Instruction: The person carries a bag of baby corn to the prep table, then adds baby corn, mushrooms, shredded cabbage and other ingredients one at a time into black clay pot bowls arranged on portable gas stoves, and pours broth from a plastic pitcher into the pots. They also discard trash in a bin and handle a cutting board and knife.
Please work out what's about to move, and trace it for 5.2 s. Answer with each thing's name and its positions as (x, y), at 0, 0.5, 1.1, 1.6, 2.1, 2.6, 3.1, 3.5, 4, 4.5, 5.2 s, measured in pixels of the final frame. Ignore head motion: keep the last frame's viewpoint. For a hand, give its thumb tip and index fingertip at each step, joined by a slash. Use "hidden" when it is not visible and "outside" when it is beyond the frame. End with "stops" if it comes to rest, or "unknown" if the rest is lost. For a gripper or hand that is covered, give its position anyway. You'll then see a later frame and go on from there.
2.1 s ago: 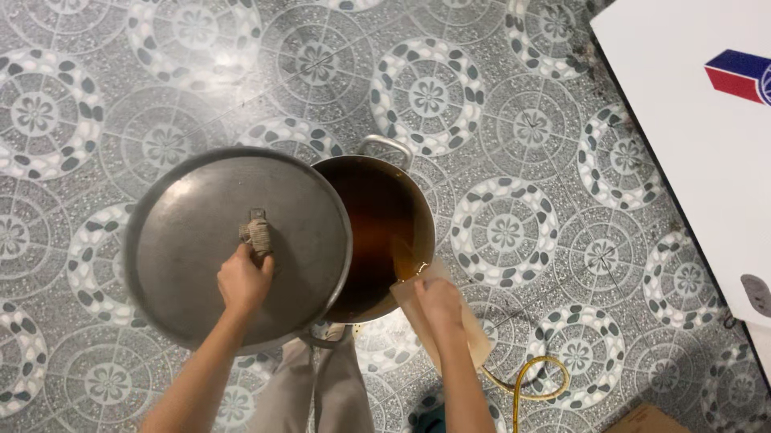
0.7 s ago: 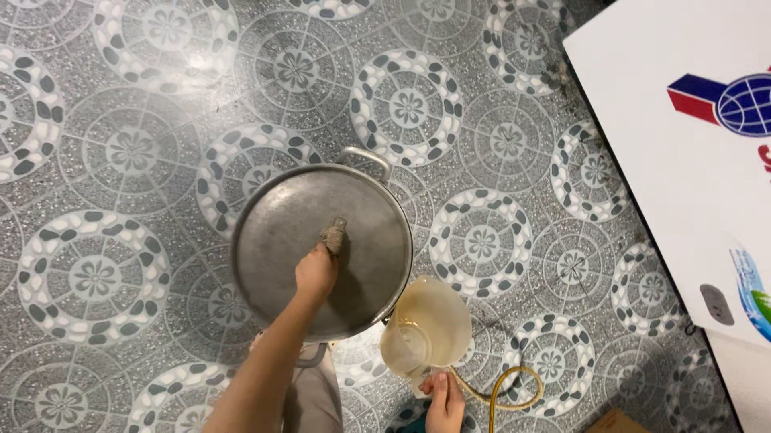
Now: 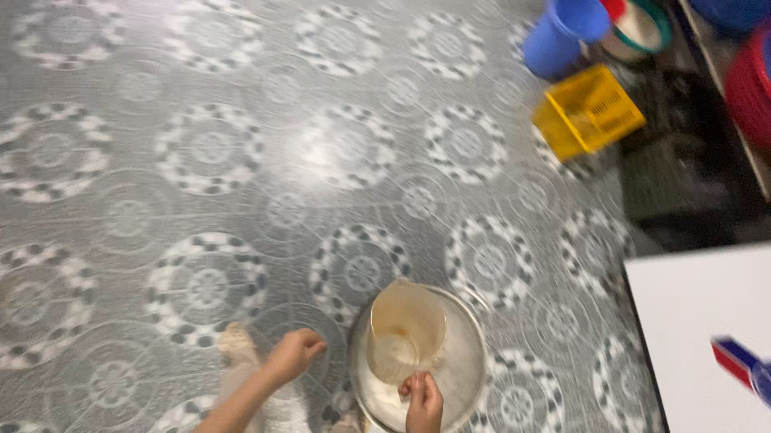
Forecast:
translucent whitish plastic pitcher: (405, 333) (120, 142) outside outside outside outside outside hidden hidden hidden hidden
left hand: (330, 341)/(326, 341) (54, 223)/(59, 223) outside outside outside outside outside outside outside outside outside
right hand: (416, 361)/(406, 373) (187, 170)/(180, 188) outside outside outside outside outside outside outside outside outside

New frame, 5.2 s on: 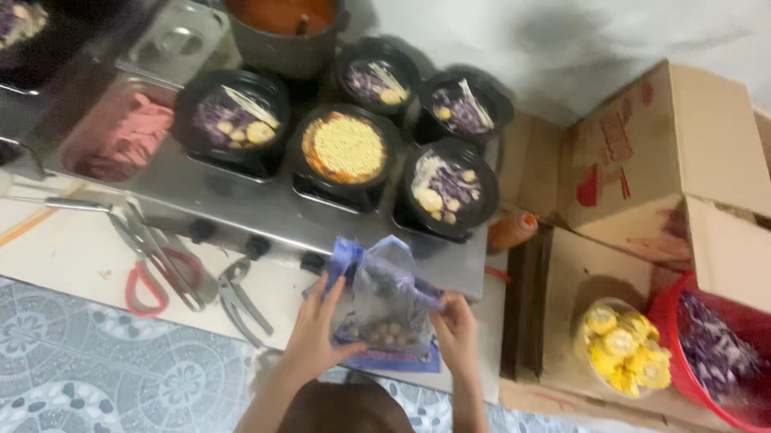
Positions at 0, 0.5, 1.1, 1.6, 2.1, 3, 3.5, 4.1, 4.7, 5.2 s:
clear and blue plastic food bag: (383, 307) (392, 324) stops
yellow corn cob slice: hidden hidden hidden (606, 348) (595, 350) (622, 393) (458, 391) (174, 404) outside outside
yellow corn cob slice: hidden hidden hidden (632, 375) (620, 375) (657, 393) (496, 368) (259, 333) outside outside
left hand: (364, 351)/(343, 279) (447, 418)/(446, 387) (519, 429)/(530, 392) (591, 354)/(604, 335) (588, 360)/(593, 343) (612, 400)/(626, 382) (454, 397)/(455, 381) (178, 413)/(159, 396) outside outside
right hand: (434, 311)/(441, 300) (502, 378)/(503, 364) outside/(653, 430) (631, 381)/(646, 380) (624, 390)/(630, 386) (657, 405)/(675, 397) (507, 376)/(514, 362) (277, 335)/(275, 316) outside outside

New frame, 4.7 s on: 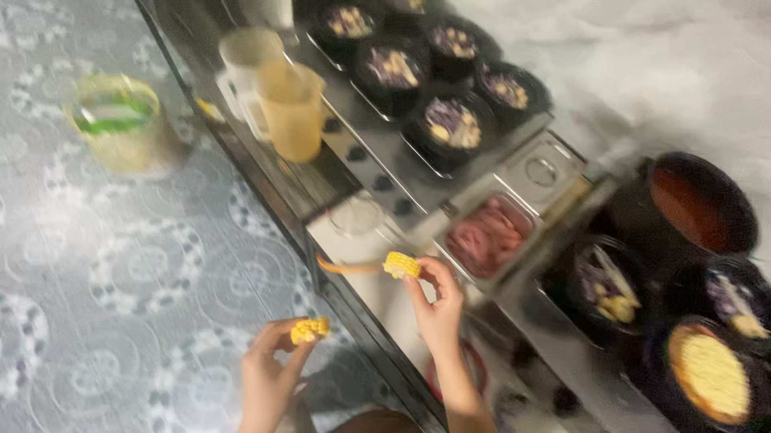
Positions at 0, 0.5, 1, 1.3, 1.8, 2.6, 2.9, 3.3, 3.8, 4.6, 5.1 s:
yellow corn cob slice: (310, 330) (287, 167) (381, 83) (394, 102) (389, 96) stops
yellow corn cob slice: (402, 265) (375, 229) (382, 171) (391, 149) (385, 73) (360, 48) stops
left hand: (314, 340)/(305, 322) (293, 184)/(288, 172) (393, 93)/(388, 87) (410, 106)/(411, 98) (340, 57)/(342, 51) (348, 120)/(342, 123) (310, 222)/(325, 218) outside outside outside outside
right hand: (412, 279)/(421, 264) (382, 245)/(395, 236) (386, 190)/(397, 183) (394, 168)/(407, 163) (392, 81)/(390, 76) (374, 100)/(376, 99) (358, 277)/(379, 283) outside outside outside outside

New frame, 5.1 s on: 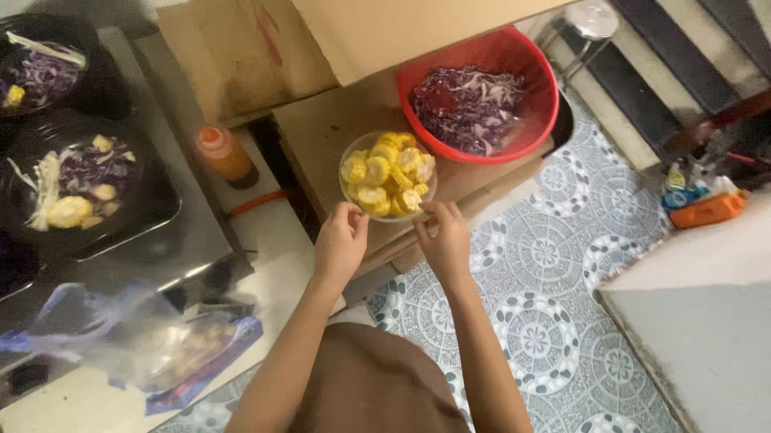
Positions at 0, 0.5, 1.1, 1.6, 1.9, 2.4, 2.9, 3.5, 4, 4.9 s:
yellow corn cob slice: (372, 197) (358, 206) (340, 201) (330, 252) (252, 414) outside outside outside outside outside
yellow corn cob slice: (410, 200) (404, 189) (404, 184) (368, 230) (268, 357) outside outside outside outside outside
left hand: (372, 218)/(359, 213) (361, 210)/(339, 209) (357, 201)/(321, 198) (338, 255)/(310, 246) (269, 399)/(246, 401) outside outside outside outside outside
right hand: (416, 222)/(422, 207) (392, 188)/(397, 173) (410, 185)/(408, 176) (381, 233)/(376, 217) (287, 338)/(273, 334) outside outside outside outside outside

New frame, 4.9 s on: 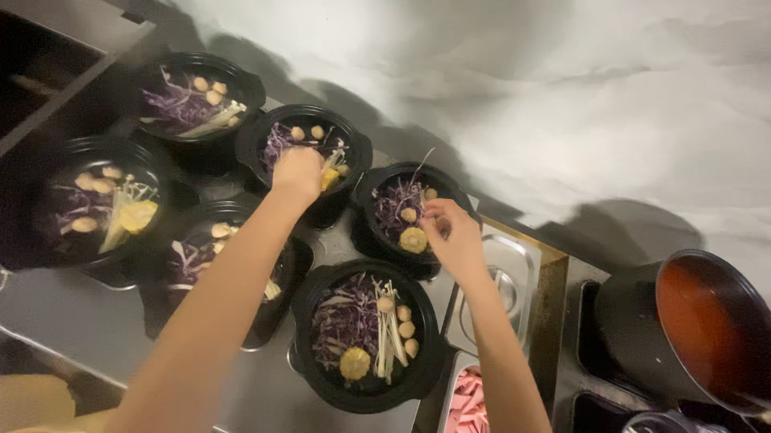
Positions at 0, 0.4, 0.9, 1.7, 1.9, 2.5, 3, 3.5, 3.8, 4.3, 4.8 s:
yellow corn cob slice: (329, 178) (304, 194) stops
left hand: (321, 164)/(321, 163) (356, 297)/(360, 291) outside outside outside outside outside outside outside outside outside
right hand: (424, 222)/(429, 206) (426, 286)/(408, 282) outside outside outside outside outside outside outside outside outside

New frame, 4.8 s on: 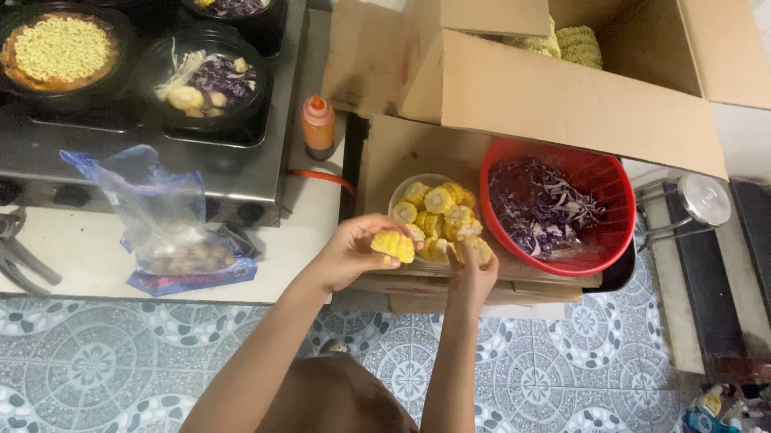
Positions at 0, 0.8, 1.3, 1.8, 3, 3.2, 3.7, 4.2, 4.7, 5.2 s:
yellow corn cob slice: (393, 245) (409, 268) (421, 265) (338, 272) outside outside outside outside outside outside
yellow corn cob slice: (473, 251) (474, 273) (474, 289) (398, 271) outside outside outside outside outside hidden
left hand: (397, 266)/(402, 235) (410, 274)/(417, 248) (426, 279)/(427, 262) (327, 242)/(343, 259) outside outside outside outside outside outside
right hand: (468, 244)/(482, 241) (485, 271)/(488, 260) (482, 285)/(485, 273) (412, 271)/(407, 248) outside outside outside outside outside outside

